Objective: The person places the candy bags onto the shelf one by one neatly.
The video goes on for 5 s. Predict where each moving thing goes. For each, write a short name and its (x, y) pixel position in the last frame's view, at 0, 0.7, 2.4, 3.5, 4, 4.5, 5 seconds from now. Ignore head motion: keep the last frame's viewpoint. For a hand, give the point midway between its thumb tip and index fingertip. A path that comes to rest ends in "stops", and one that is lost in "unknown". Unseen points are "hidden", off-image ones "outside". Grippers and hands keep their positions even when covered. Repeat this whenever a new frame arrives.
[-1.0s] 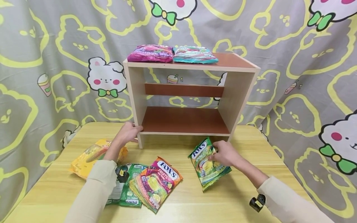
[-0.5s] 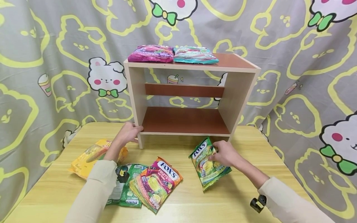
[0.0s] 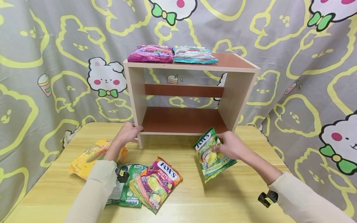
stack of green and yellow Fox's candy bags: (213, 155) (232, 116) hidden (240, 59) (234, 57) stops
right hand: (214, 148) (234, 104) unknown

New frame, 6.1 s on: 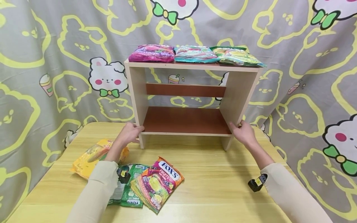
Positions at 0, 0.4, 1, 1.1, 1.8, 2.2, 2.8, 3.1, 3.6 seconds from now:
left hand: (143, 130) (143, 131) (143, 131) (143, 131) (143, 130) (141, 133) (136, 136) (119, 131) unknown
right hand: (234, 124) (231, 132) stops

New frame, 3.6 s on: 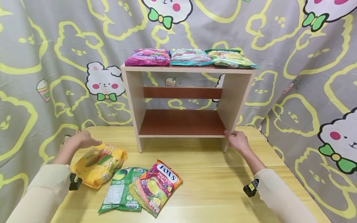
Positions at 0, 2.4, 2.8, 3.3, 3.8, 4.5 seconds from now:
stack of yellow mango candy bags: (99, 165) (103, 159) (102, 158) (107, 156) (108, 156) (117, 153)

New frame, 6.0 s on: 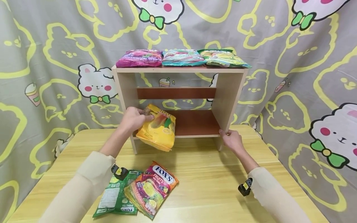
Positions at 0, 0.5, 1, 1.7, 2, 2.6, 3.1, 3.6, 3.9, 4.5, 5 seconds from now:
stack of yellow mango candy bags: (157, 128) (166, 123) (172, 122) (179, 121) (181, 121) (182, 122) (182, 122) (181, 121) (183, 120) (197, 117) (203, 117)
left hand: (149, 120) (155, 119) (163, 123) (164, 116) (170, 121) (172, 125) (183, 126) (194, 135) (195, 134) (207, 133) (213, 131)

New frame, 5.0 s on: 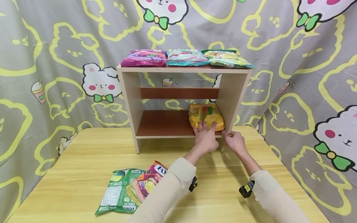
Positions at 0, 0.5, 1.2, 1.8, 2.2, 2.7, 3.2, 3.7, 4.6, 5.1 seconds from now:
stack of pink and orange Fox's Fruits candy bags: (148, 183) (148, 183) (148, 183) (148, 183) (148, 183) (148, 183) (155, 188) (155, 188) (156, 183) (158, 175)
left hand: (216, 131) (217, 130) (214, 128) (200, 125) (181, 148) (163, 157) (152, 170) (152, 177) (155, 172) (160, 162)

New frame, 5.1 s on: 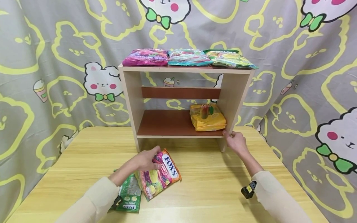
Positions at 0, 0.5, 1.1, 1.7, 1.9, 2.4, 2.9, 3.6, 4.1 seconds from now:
stack of pink and orange Fox's Fruits candy bags: (159, 175) (159, 175) (159, 174) (159, 173) (159, 173) (159, 171) (162, 157) (167, 137) (172, 128)
left hand: (161, 162) (160, 162) (159, 165) (161, 165) (161, 165) (163, 162) (164, 149) (167, 128) (167, 120)

